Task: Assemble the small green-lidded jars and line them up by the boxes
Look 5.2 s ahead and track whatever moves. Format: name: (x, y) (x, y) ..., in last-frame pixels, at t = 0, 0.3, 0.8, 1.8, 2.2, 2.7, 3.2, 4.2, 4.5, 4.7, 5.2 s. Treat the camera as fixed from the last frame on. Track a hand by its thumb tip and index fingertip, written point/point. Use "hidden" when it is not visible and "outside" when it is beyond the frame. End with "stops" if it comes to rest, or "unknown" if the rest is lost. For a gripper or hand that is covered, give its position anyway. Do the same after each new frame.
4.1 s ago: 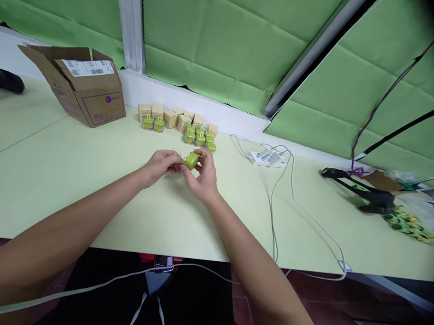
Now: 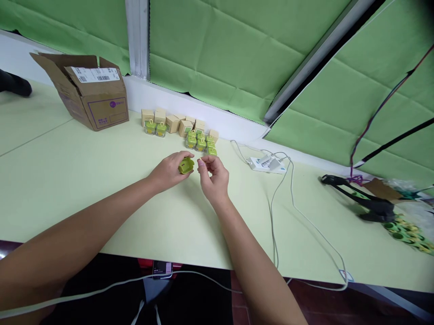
left hand: (191, 170)/(193, 158) (189, 167)/(192, 157) (181, 171)/(196, 161) (182, 172)/(193, 165) (182, 171)/(193, 165) (182, 173)/(193, 167) (181, 173)/(192, 166) (185, 175)/(192, 171) (183, 174)/(192, 171) (182, 174)/(191, 169) (185, 175)/(193, 171)
right hand: (200, 162)/(199, 162) (193, 167)/(190, 163) (188, 172)/(182, 175) stops

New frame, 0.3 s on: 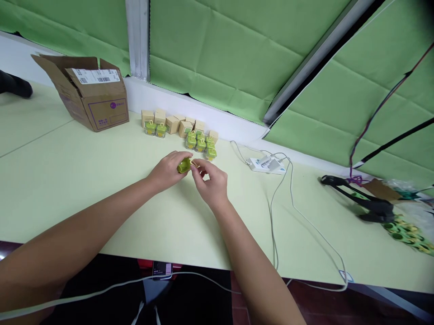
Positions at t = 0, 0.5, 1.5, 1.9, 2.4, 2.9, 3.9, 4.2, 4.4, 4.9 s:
green jar lid: (184, 165) (186, 171) stops
left hand: (189, 167)/(192, 158) (181, 172)/(196, 162) (182, 172)/(193, 165) (182, 172)/(193, 166) (182, 173)/(193, 168) (181, 173)/(192, 167) (184, 175)/(192, 171) (183, 175)/(192, 171) (182, 174)/(191, 170) (185, 176)/(193, 172)
right hand: (193, 168)/(190, 163) (188, 173)/(182, 175) stops

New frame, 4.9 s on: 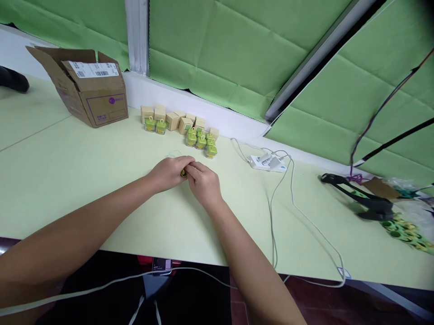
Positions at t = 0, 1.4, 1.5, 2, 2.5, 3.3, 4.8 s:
green jar lid: (184, 171) (189, 168) (190, 168) (190, 168) (191, 167) (189, 156) (198, 157)
left hand: (185, 173)/(193, 169) (190, 173)/(198, 161) (191, 173)/(199, 161) (189, 174)/(199, 162) (191, 173)/(198, 159) (195, 162)/(190, 154) (185, 171)/(188, 172)
right hand: (191, 170)/(181, 171) (185, 165)/(188, 165) (185, 165)/(188, 165) (184, 166)/(188, 164) (187, 164)/(188, 163) (192, 162)/(193, 161) (202, 158)/(201, 162)

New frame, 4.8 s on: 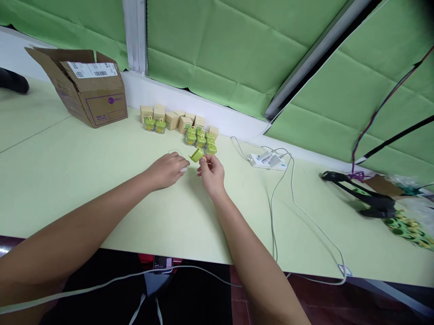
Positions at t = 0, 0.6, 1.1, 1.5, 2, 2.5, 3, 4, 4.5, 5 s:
small white jar insert: (184, 169) (187, 158) (187, 159) (189, 153) (190, 157) stops
left hand: (184, 170)/(188, 171) (191, 162)/(190, 154) (192, 161)/(190, 156) (192, 157)/(188, 148) (196, 162)/(189, 152) (197, 163)/(192, 153) (196, 163)/(195, 154) (193, 154)/(191, 153) stops
right hand: (201, 157)/(200, 160) (201, 156)/(200, 160) (202, 155)/(199, 159) (203, 154)/(200, 159) (203, 154)/(200, 159) (203, 154)/(200, 160) (202, 155)/(200, 161) (196, 157)/(189, 158) (192, 157)/(188, 156) (192, 158)/(193, 153)

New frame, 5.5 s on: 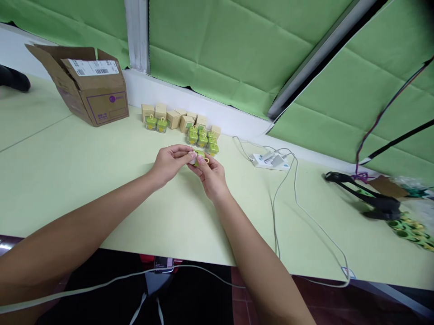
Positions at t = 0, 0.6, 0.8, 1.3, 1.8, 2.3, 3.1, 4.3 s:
left hand: (199, 155)/(194, 151) (199, 157)/(196, 152) (200, 155)/(196, 151) (198, 154)/(196, 151) (193, 151)/(189, 148) (189, 148)/(188, 148) (192, 169)/(195, 157) (179, 165)/(180, 150)
right hand: (198, 156)/(196, 154) (197, 158)/(195, 154) (198, 157)/(196, 153) (203, 153)/(195, 154) (207, 153)/(197, 154) (207, 153)/(200, 154) (199, 156)/(199, 162) (207, 154)/(206, 159)

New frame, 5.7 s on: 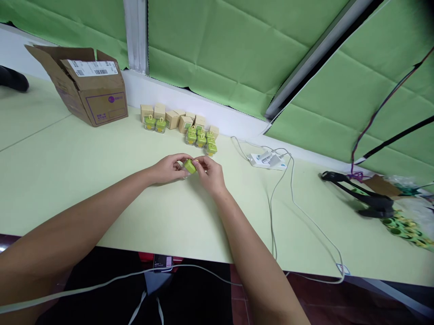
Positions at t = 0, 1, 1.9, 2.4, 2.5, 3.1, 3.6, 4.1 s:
green jar lid: (190, 166) (187, 164) (199, 145) stops
clear plastic jar base: (184, 169) (181, 166) (199, 150) stops
small green-lidded jar: (160, 125) (160, 125) (160, 125) (160, 125) (160, 125) (162, 132) (180, 161) (180, 164)
left hand: (190, 174)/(194, 162) (192, 168)/(193, 161) (183, 160)/(183, 162) (183, 162)/(183, 164) (182, 163)/(183, 166) (179, 159)/(178, 163) (180, 168)/(188, 155) (184, 171)/(188, 161)
right hand: (194, 161)/(192, 163) (192, 163)/(191, 165) (206, 144)/(203, 144) (187, 132)/(185, 130) (176, 127)/(173, 123) (166, 127)/(164, 127) (184, 158)/(186, 160) (185, 160)/(184, 162)

